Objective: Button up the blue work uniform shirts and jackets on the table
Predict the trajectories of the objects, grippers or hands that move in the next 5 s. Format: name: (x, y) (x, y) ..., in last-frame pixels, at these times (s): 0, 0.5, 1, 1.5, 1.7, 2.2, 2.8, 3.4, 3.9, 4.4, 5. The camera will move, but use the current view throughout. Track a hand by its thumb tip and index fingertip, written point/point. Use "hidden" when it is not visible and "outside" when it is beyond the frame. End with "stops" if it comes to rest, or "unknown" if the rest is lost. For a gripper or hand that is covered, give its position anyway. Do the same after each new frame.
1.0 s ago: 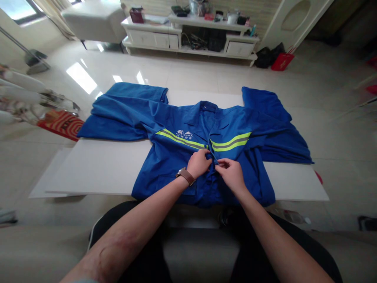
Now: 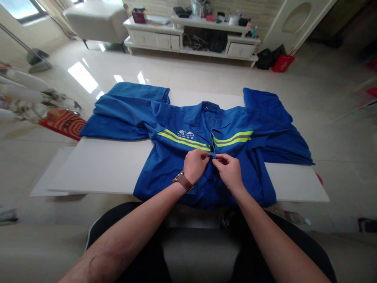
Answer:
blue long-sleeved work jacket: (206, 149) (205, 150) (206, 149) (206, 149) (206, 149) (207, 149) (208, 150) (212, 153) (215, 155) (219, 155) (211, 158)
left hand: (208, 157)/(212, 156) (209, 160)/(211, 158) (214, 156)/(210, 156) (209, 157)/(208, 154) (210, 156)/(207, 153) (209, 155)/(203, 152) (211, 157)/(204, 152) (219, 158)/(211, 154) (213, 158)/(212, 153) (212, 156)/(214, 153) (201, 160)/(203, 160)
right hand: (213, 159)/(212, 156) (211, 164)/(208, 159) (213, 165)/(209, 157) (214, 164)/(210, 154) (216, 164)/(212, 154) (216, 166)/(209, 155) (215, 166)/(211, 156) (220, 151)/(220, 155) (226, 153)/(220, 151) (227, 153)/(225, 152) (219, 162)/(216, 163)

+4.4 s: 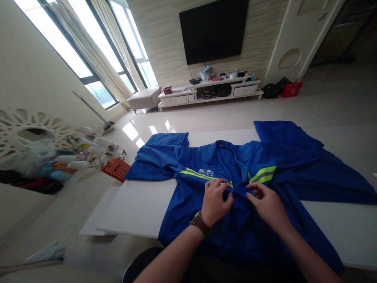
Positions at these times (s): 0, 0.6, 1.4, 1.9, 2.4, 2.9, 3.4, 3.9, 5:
blue long-sleeved work jacket: (238, 193) (232, 196) (232, 191) (232, 192) (231, 191) stops
left hand: (230, 195)/(233, 191) (222, 198)/(224, 198) (226, 181)/(226, 182) (227, 183)/(228, 186) (231, 181)/(231, 181) (228, 181)/(230, 181) (233, 181)/(228, 181) (227, 184)/(225, 178) (230, 185)/(231, 190)
right hand: (246, 191)/(245, 189) (242, 201)/(239, 202) (244, 190)/(243, 187) (246, 184)/(241, 178) (239, 184)/(233, 180) (237, 186)/(229, 180) (235, 187)/(228, 184) (236, 189)/(227, 181) (238, 191)/(229, 182)

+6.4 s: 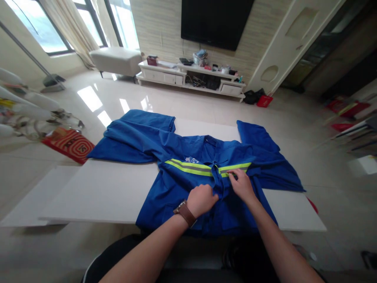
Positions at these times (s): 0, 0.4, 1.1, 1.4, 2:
left hand: (216, 194)/(211, 199) (208, 233)/(207, 226) (225, 232)/(227, 223) (224, 226)/(228, 222) (223, 226)/(228, 218)
right hand: (229, 172)/(226, 172) (215, 155)/(213, 155) (221, 142)/(222, 139) unknown

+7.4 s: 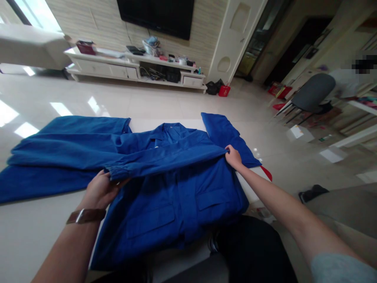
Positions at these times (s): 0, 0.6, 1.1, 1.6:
blue long-sleeved work jacket: (174, 185) (174, 183) (181, 180) (183, 179)
left hand: (120, 171)/(119, 163) (121, 173)/(119, 171) unknown
right hand: (228, 152)/(225, 149) (182, 202)/(176, 194) (170, 238)/(168, 240) (173, 233)/(169, 234)

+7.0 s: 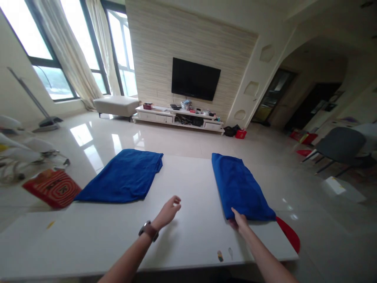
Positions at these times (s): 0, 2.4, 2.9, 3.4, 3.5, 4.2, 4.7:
blue short-sleeved work shirt: (125, 176) outside (162, 229) (176, 105) (171, 137) (178, 192) (178, 191)
left hand: (180, 204)/(181, 201) outside unknown

